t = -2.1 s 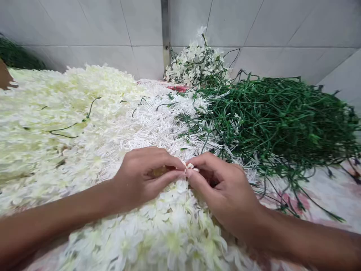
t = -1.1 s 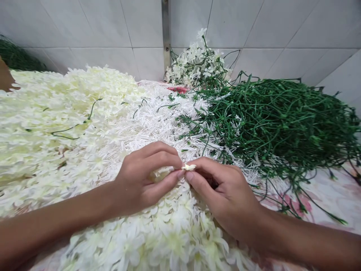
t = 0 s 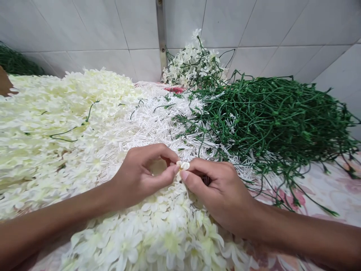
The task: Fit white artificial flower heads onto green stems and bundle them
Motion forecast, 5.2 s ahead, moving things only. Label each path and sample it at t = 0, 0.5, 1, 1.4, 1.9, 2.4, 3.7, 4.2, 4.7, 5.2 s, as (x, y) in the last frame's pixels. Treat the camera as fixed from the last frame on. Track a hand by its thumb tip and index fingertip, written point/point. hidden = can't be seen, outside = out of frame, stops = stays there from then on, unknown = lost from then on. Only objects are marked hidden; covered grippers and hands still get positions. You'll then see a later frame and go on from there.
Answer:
left hand: (175, 166)/(177, 168) (178, 167)/(180, 168) (176, 167)/(179, 167) (176, 166)/(176, 168) (175, 164)/(179, 166) (176, 167)/(176, 169) (175, 169)/(182, 167) (177, 172)/(176, 172) (179, 173)/(175, 170) (179, 170)/(173, 173)
right hand: (184, 173)/(204, 190) (187, 169)/(180, 173) (187, 170)/(182, 177) (189, 167)/(189, 180) (189, 168)/(197, 182) (189, 168)/(201, 183) (188, 165)/(196, 183) (186, 168)/(196, 185) (186, 167)/(199, 184) (185, 170)/(178, 175)

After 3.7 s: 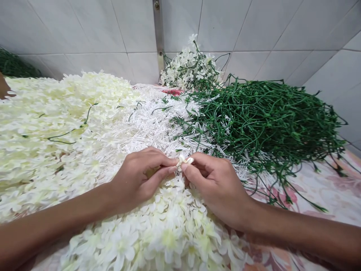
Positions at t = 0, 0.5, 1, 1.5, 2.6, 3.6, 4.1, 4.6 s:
white artificial flower head: (184, 161) (182, 164) (181, 165) (182, 166) (183, 168) (183, 162) (180, 166) (176, 166)
left hand: (173, 169)/(179, 167) (175, 173)/(174, 172) (177, 174)/(173, 170) (177, 171)/(171, 173) (177, 176)/(182, 174) (174, 168)/(182, 161) (178, 171)/(180, 168) (178, 176)/(183, 165)
right hand: (186, 165)/(193, 183) (184, 169)/(194, 185) (184, 168)/(196, 184) (183, 171)/(176, 175) (187, 169)/(179, 177) (184, 165)/(187, 180) (185, 168)/(174, 173) (184, 168)/(179, 177)

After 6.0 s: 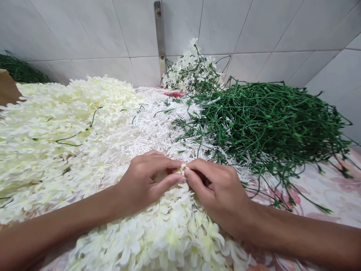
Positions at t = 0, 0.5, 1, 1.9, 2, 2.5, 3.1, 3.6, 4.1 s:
left hand: (182, 176)/(184, 168) (179, 172)/(185, 168) (177, 170)/(182, 167) (173, 168)/(182, 167) (171, 167)/(183, 167) (172, 166)/(179, 165) (177, 168)/(182, 158) (173, 166)/(179, 167) (175, 165)/(176, 167)
right hand: (188, 169)/(186, 181) (185, 171)/(191, 188) (186, 170)/(195, 188) (185, 171)/(191, 187) (186, 171)/(190, 186) (187, 167)/(190, 183) (187, 169)/(187, 182) (187, 167)/(191, 185) (185, 174)/(190, 191)

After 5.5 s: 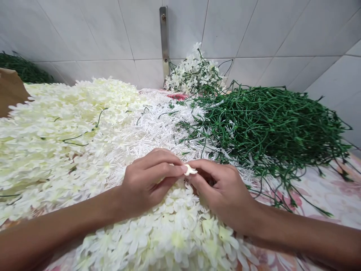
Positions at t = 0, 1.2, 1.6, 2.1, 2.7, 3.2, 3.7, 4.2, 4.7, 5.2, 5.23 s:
white artificial flower head: (189, 170) (188, 166) (186, 167) (189, 165) (184, 166) (188, 164) (186, 168) (185, 168) (188, 162) (185, 168) (185, 168)
left hand: (182, 174)/(189, 176) (180, 167)/(182, 164) (178, 166)/(181, 172) (181, 167)/(183, 163) (177, 165)/(177, 169) (180, 165)/(182, 161) (179, 170)/(183, 171) (179, 170)/(179, 176) (177, 165)/(179, 166) (179, 167)/(181, 171) (179, 167)/(181, 171)
right hand: (189, 175)/(182, 174) (190, 170)/(191, 182) (188, 173)/(187, 181) (191, 170)/(186, 175) (187, 176)/(185, 178) (190, 167)/(189, 171) (183, 178)/(183, 176) (189, 173)/(186, 183) (193, 163)/(190, 174) (189, 174)/(187, 184) (189, 174)/(186, 184)

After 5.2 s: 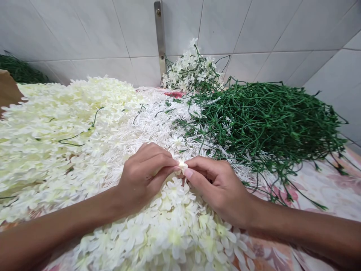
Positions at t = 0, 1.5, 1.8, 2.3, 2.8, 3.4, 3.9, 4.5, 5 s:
white artificial flower head: (182, 166) (183, 168) (183, 165) (181, 167) (180, 165) (182, 165) (182, 167) (189, 161) (191, 169)
left hand: (176, 165)/(178, 168) (173, 165)/(176, 172) (178, 166)/(183, 163) (174, 165)/(176, 169) (173, 162)/(175, 168) (178, 164)/(179, 158) (179, 167)/(181, 167) (163, 153)/(170, 151) (161, 136)/(165, 137)
right hand: (185, 172)/(183, 182) (183, 177)/(186, 183) (184, 175)/(183, 177) (182, 175)/(181, 179) (185, 171)/(183, 178) (187, 172)/(187, 179) (188, 177)/(183, 179) (188, 165)/(186, 168) (192, 173)/(198, 178)

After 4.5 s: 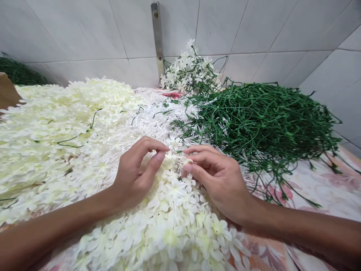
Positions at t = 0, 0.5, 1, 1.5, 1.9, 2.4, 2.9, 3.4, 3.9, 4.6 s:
white artificial flower head: (187, 162) (188, 170) (185, 182) (191, 170) (192, 166) (196, 164) (193, 164) (190, 164) (193, 162) (179, 174)
left hand: (161, 154)/(168, 153) (158, 138)/(162, 139) (183, 190)/(185, 182) (159, 150)/(165, 153) (86, 125)/(97, 122) unknown
right hand: (186, 166)/(184, 169) (189, 173)/(195, 179) (187, 177)/(198, 190) (191, 175)/(193, 178) (191, 173)/(191, 169) (191, 172)/(195, 167) (190, 172)/(194, 166) (189, 171)/(190, 167) (196, 164)/(190, 168) (188, 177)/(179, 177)

